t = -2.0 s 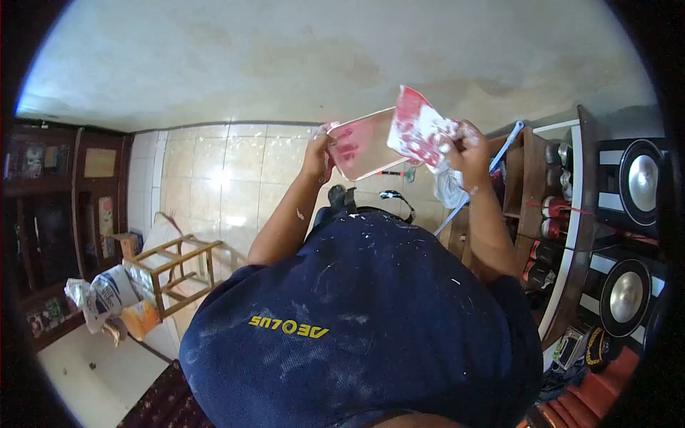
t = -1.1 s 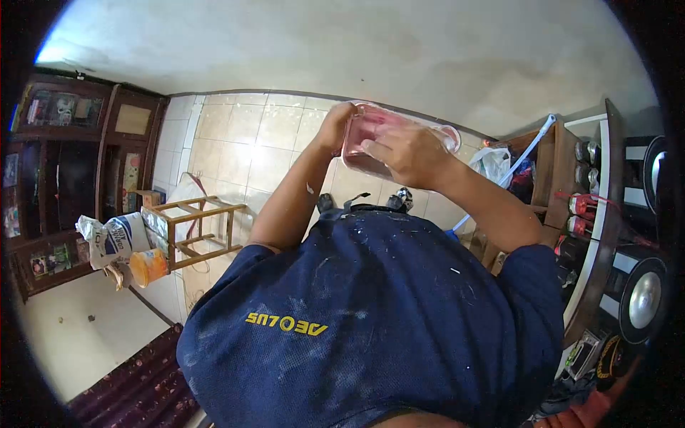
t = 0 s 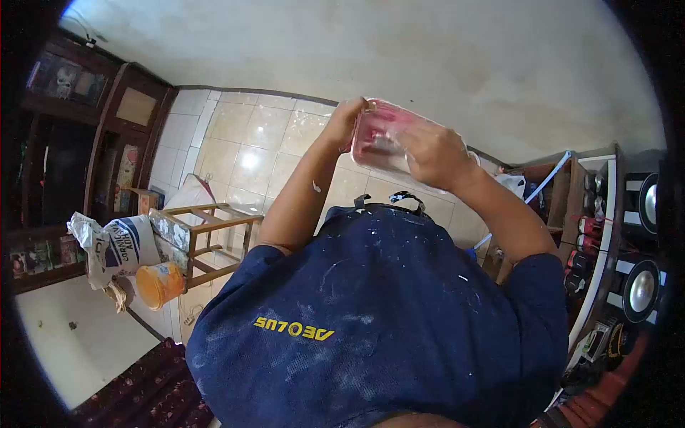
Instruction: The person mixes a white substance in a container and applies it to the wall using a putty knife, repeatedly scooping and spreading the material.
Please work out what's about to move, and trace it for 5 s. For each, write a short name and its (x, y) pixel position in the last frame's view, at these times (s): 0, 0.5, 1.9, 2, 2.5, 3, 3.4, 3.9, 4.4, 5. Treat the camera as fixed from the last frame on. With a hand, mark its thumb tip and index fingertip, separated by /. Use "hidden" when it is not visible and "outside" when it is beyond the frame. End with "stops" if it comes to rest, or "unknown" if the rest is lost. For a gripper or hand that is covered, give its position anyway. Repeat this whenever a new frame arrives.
pink rectangular plastic putty container: (400, 142) (408, 146) (470, 168) (478, 169) (528, 189) (499, 166) (413, 110) (369, 78) (321, 49) (254, 43)
red putty knife smeared with white putty: (387, 138) (432, 137) (486, 168) (496, 176) (547, 191) (516, 161) (425, 93) (377, 56) (325, 28) (253, 28)
left hand: (365, 105)/(376, 111) (370, 108)/(385, 114) (442, 136)/(454, 140) (453, 139)/(464, 142) (521, 162)/(524, 171) (490, 138)/(494, 147) (391, 86)/(405, 93) (343, 58)/(355, 66) (293, 37)/(309, 42) (231, 39)/(247, 38)
right hand: (413, 148)/(395, 128) (444, 148)/(432, 130) (498, 180)/(495, 164) (512, 191)/(509, 175) (552, 203)/(550, 192) (522, 172)/(520, 161) (440, 105)/(435, 97) (390, 66)/(382, 57) (339, 28)/(331, 24) (265, 28)/(261, 25)

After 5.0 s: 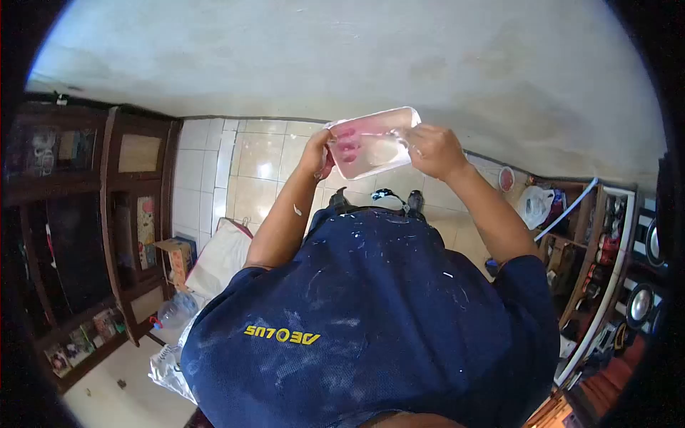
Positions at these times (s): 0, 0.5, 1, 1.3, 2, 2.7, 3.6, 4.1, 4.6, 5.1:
pink rectangular plastic putty container: (374, 143) (443, 154) (506, 174) (515, 194) (510, 285) (559, 305) (567, 306) (568, 307) (565, 300) (565, 296)
red putty knife smeared with white putty: (389, 135) (473, 149) (526, 179) (531, 205) (522, 297) (565, 316) (573, 315) (578, 307) (570, 307) (578, 294)
left hand: (333, 133)/(351, 126) (407, 134)/(423, 131) (487, 156)/(493, 154) (503, 179)/(502, 175) (499, 280)/(505, 271) (558, 296)/(561, 293) (566, 301)/(568, 295) (568, 302)/(570, 296) (565, 294)/(565, 288) (563, 294)/(563, 286)
right hand: (412, 143)/(403, 134) (492, 161)/(488, 146) (537, 185)/(532, 179) (539, 209)/(536, 201) (528, 300)/(525, 293) (568, 317)/(570, 311) (578, 314)/(578, 309) (582, 308)/(583, 302) (575, 307)/(575, 301) (585, 295)/(585, 288)

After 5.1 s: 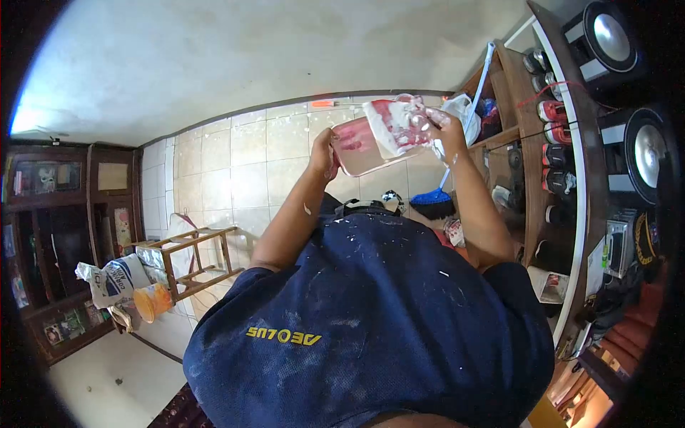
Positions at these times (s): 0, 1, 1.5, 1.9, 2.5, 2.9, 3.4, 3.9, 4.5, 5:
pink rectangular plastic putty container: (375, 142) (340, 115) (324, 71) (341, 78) (299, 107) (293, 113) (301, 115) stops
red putty knife smeared with white putty: (397, 126) (375, 101) (347, 64) (361, 60) (338, 64) (336, 52) (339, 66) (334, 56) (328, 40) (342, 27)
left hand: (334, 130)/(351, 127) (305, 106)/(317, 104) (299, 67)/(308, 63) (319, 76)/(320, 72) (279, 107)/(281, 106) (273, 113)/(276, 112) (281, 115)/(285, 113) stops
right hand: (416, 122)/(414, 114) (392, 112)/(388, 109) (359, 73)/(358, 72) (372, 66)/(371, 68) (343, 68)/(344, 69) (342, 50)/(342, 51) (348, 62)/(345, 63) (344, 55)/(341, 58) (339, 37)/(336, 39) (356, 23)/(353, 25)

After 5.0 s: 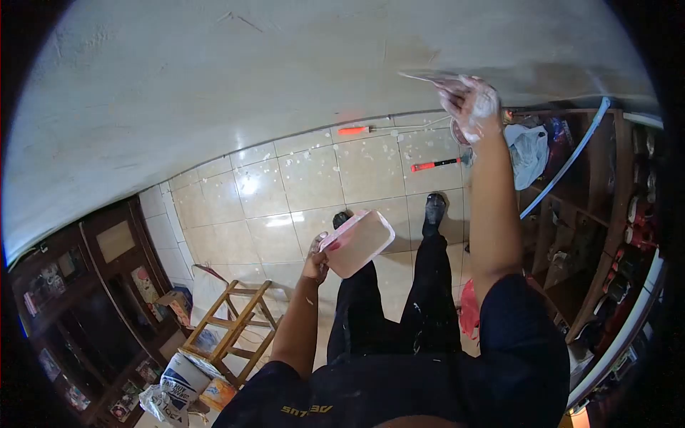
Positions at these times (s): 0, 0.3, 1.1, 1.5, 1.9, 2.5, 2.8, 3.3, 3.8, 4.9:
pink rectangular plastic putty container: (358, 243) (369, 240) (380, 237) (381, 237) (383, 231) (367, 236) (349, 232) (311, 235) (239, 249) (150, 300)
red putty knife smeared with white putty: (432, 79) (427, 136) (429, 133) (486, 97) (427, 119) (402, 132) (382, 91) (344, 196) (257, 236) (157, 300)
left hand: (328, 254)/(327, 234) (339, 249)/(338, 229) (352, 247)/(352, 224) (352, 245)/(352, 223) (354, 241)/(356, 219) (337, 249)/(339, 226) (319, 247)/(322, 225) (284, 254)/(286, 231) (221, 271)/(219, 246) (141, 308)/(143, 285)
right hand: (468, 76)/(459, 79) (446, 137)/(439, 139) (436, 126)/(429, 127) (521, 118)/(511, 111) (438, 114)/(429, 114) (413, 130)/(408, 131) (408, 83)/(399, 85) (364, 199)/(361, 195) (271, 239)/(270, 231) (147, 293)/(155, 288)

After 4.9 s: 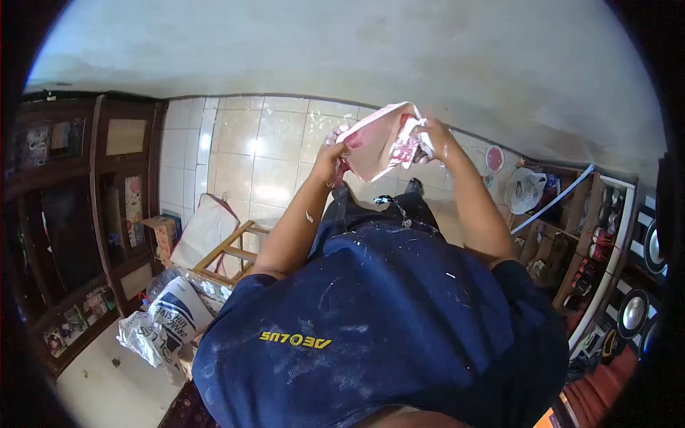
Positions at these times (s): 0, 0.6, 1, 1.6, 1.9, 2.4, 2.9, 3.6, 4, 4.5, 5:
pink rectangular plastic putty container: (377, 142) (355, 140) (374, 139) (385, 149) (385, 154) (390, 154) (396, 155) (393, 155) (395, 155) (387, 157) (383, 156)
red putty knife smeared with white putty: (405, 142) (374, 143) (432, 121) (434, 107) (453, 86) (443, 96) (439, 101) (454, 86) (427, 110) (426, 122) (428, 106)
left hand: (347, 148)/(353, 129) (320, 150)/(333, 136) (343, 143)/(348, 135) (362, 152)/(363, 146) (362, 157)/(363, 147) (368, 157)/(370, 146) (374, 156)/(376, 146) (371, 160)/(374, 147) (373, 158)/(376, 147) (364, 160)/(366, 149) (361, 159)/(362, 150)
right hand: (412, 129)/(408, 132) (393, 142)/(387, 142) (447, 134)/(440, 130) (441, 111)/(436, 110) (468, 88)/(464, 89) (458, 94)/(454, 94) (453, 103)/(448, 101) (473, 91)/(468, 88) (437, 111)/(431, 110) (436, 126)/(432, 127) (444, 115)/(437, 113)

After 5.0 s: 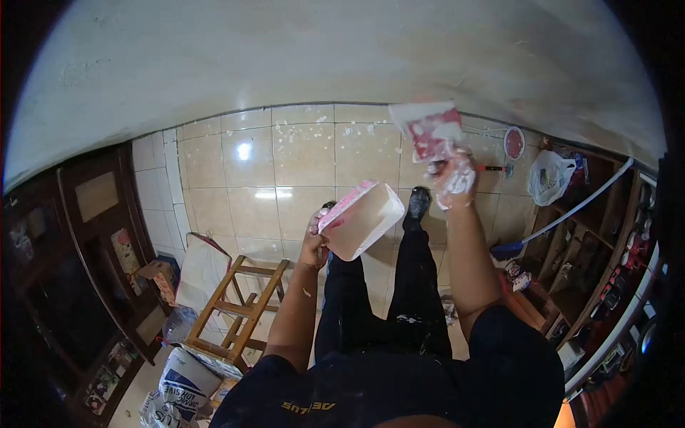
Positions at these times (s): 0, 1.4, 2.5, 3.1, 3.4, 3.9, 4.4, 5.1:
pink rectangular plastic putty container: (361, 219) (360, 213) (287, 334) (237, 376) (204, 355) (235, 370) (397, 412) (567, 351)
red putty knife smeared with white putty: (427, 129) (419, 130) (274, 406) (220, 407) (200, 374) (230, 384) (392, 417) (577, 362)
left hand: (325, 236)/(329, 211) (326, 235)/(328, 205) (214, 330)/(240, 297) (178, 357)/(202, 345) (160, 349)/(180, 322) (172, 354)/(199, 334) (302, 416)/(337, 390) (539, 381)/(555, 341)
right hand: (459, 148)/(447, 141) (434, 137)/(430, 138) outside/(312, 419) outside/(239, 418) (239, 402)/(218, 383) (285, 414)/(256, 394) (430, 426)/(429, 412) (589, 357)/(589, 354)

